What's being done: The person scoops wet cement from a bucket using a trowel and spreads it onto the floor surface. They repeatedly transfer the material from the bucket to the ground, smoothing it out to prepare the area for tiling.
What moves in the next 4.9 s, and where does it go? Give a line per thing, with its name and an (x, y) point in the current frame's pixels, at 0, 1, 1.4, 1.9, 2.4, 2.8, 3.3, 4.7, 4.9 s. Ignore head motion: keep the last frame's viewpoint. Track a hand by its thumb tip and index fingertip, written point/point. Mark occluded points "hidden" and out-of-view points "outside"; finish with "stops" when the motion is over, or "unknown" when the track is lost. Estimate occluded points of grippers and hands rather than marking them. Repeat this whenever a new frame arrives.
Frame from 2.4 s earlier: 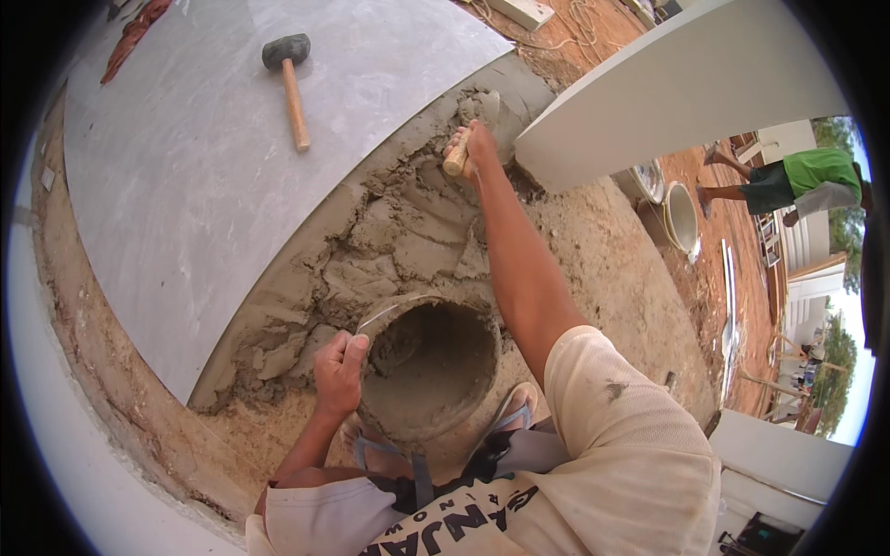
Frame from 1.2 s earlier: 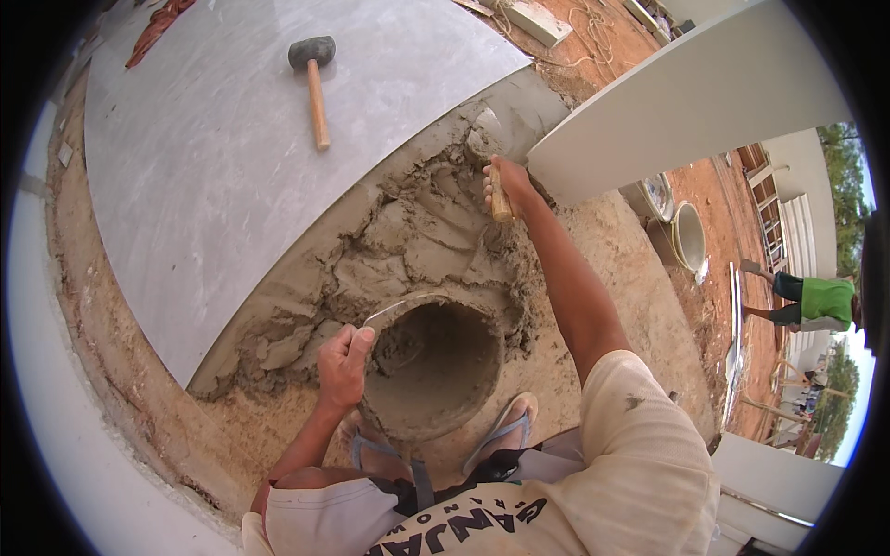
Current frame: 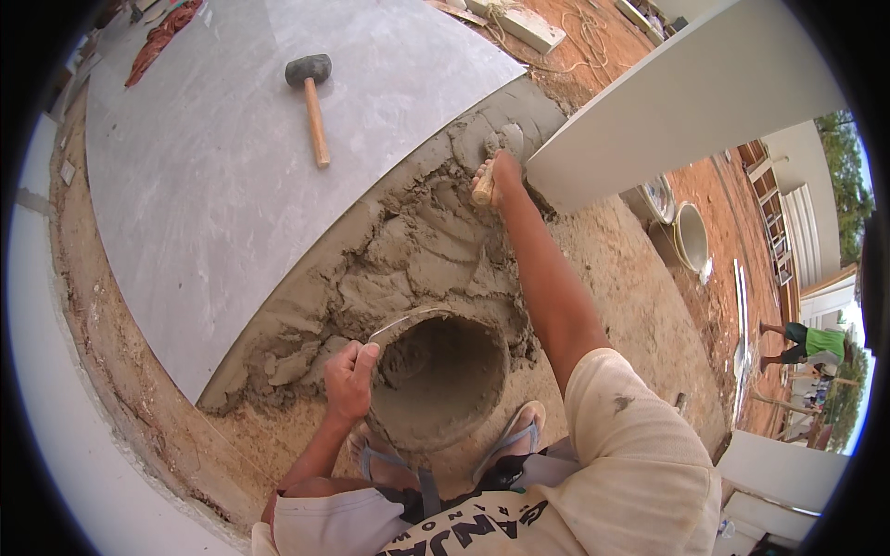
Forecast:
cement-coated bucket with wire handle: (434, 377) (431, 377) (434, 379) (459, 382) (466, 388) (470, 394) (475, 388) (456, 390) (460, 392)
trowel with wooden handle: (498, 158) (460, 194) (508, 239) (479, 328) (483, 330) (492, 344) (494, 368) (475, 371) (496, 353)
left hand: (372, 344)/(359, 370) (368, 341)/(353, 367) (367, 338)/(353, 365) (419, 335)/(396, 358) (451, 342)/(421, 354) (462, 355)/(438, 360) (464, 356)/(452, 348) (424, 358)/(399, 370) (449, 360)/(430, 356)
right hand: (497, 150)/(488, 158) (463, 192)/(462, 209) (533, 287)/(541, 260) (494, 360)/(496, 343) (507, 366)/(498, 345) (514, 378)/(512, 365) (513, 391)/(515, 386) (509, 399)/(502, 379) (520, 379)/(514, 361)

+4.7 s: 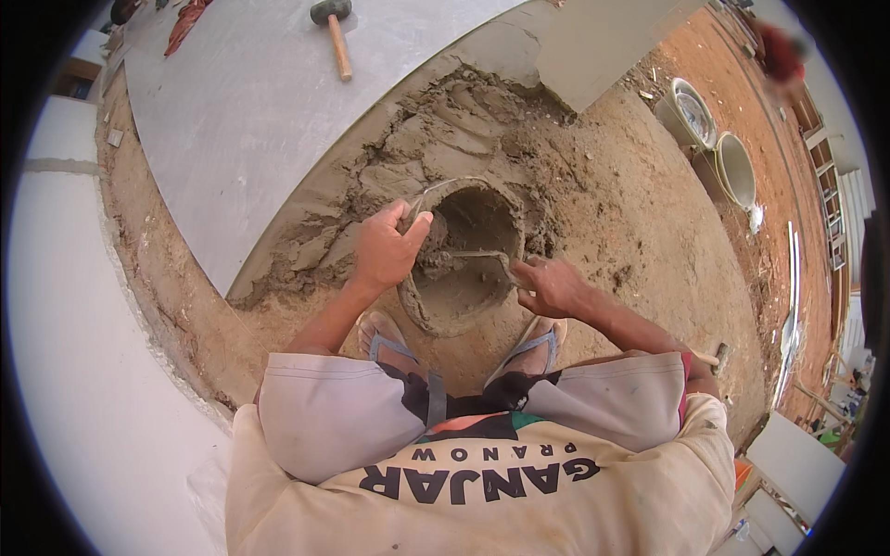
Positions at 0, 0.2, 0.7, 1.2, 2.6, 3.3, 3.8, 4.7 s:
cement-coated bucket with wire handle: (459, 256) (461, 256) (465, 259) (468, 257) (464, 256) (452, 251) (424, 257) (411, 256)
trowel with wooden handle: (494, 257) (513, 235) (509, 268) (501, 265) (519, 282) (505, 261) (488, 140) (491, 129)
left hand: (427, 217)/(404, 230) (448, 217)/(434, 218) (471, 230)/(451, 232) (459, 227)/(440, 228) (502, 245)/(475, 246) (403, 217)/(382, 236) (369, 234)/(353, 253) (359, 239)/(342, 260)
right hand: (526, 292)/(522, 271) (537, 267)/(532, 246) (526, 301)/(530, 283) (528, 281)/(510, 261) (525, 306)/(516, 291) (539, 298)/(521, 292) (507, 175)/(511, 147) (497, 127)/(510, 123)

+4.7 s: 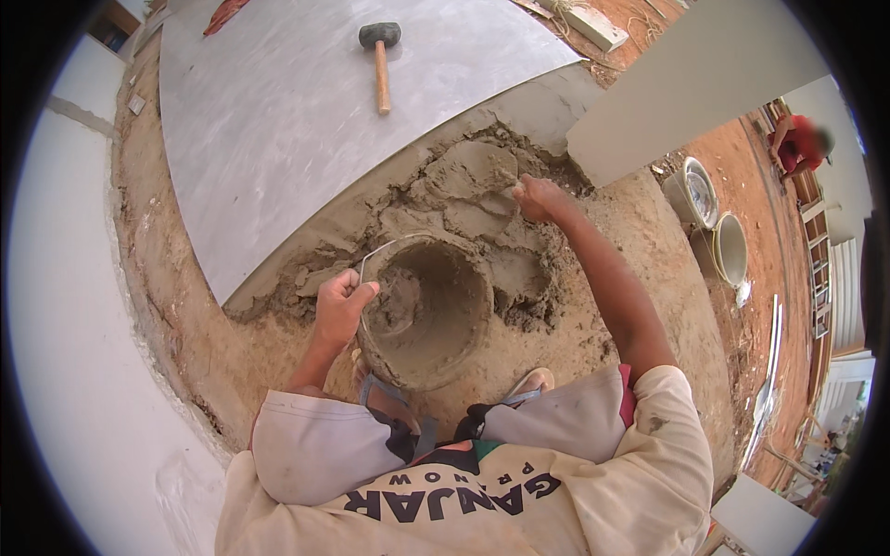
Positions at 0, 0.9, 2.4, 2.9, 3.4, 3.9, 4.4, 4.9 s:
cement-coated bucket with wire handle: (423, 309) (419, 310) (440, 311) (447, 312) (451, 313) (447, 310) (431, 302) (430, 304)
trowel with wooden handle: (509, 189) (519, 221) (466, 319) (475, 289) (484, 301) (466, 349) (549, 227) (576, 206)
left hand: (374, 284)/(355, 302) (373, 280)/(352, 298) (406, 279)/(389, 286) (424, 283)/(409, 287) (437, 288)/(419, 289) (429, 281)/(410, 293) (382, 267)/(360, 286) (380, 270)/(359, 289)
right hand: (516, 188)/(527, 185) (542, 269)/(535, 252) (504, 328)/(485, 313) (507, 319)/(491, 299) (508, 332)/(498, 315) (505, 370)/(489, 350) (563, 278)/(564, 247) (575, 249)/(588, 224)

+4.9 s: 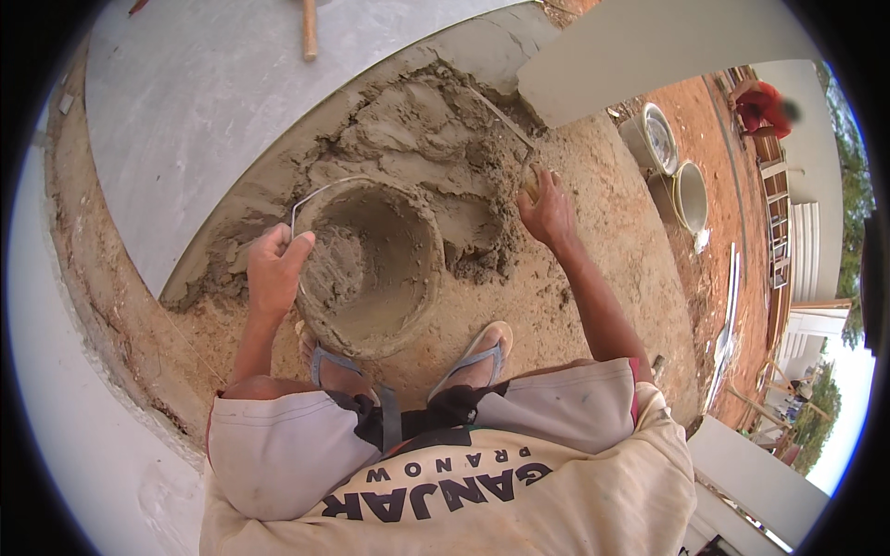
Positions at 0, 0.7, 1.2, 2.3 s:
cement-coated bucket with wire handle: (366, 267) (359, 261) (319, 228) (153, 390)
trowel with wooden handle: (526, 147) (423, 245) (369, 246) (124, 361)
left hand: (306, 235)/(285, 260) (287, 229)/(293, 221) (234, 210)/(242, 197) (160, 446)/(157, 436)
right hand: (526, 193)/(539, 167) (463, 295)/(458, 267) (521, 243)/(515, 236) (484, 224)/(483, 217)

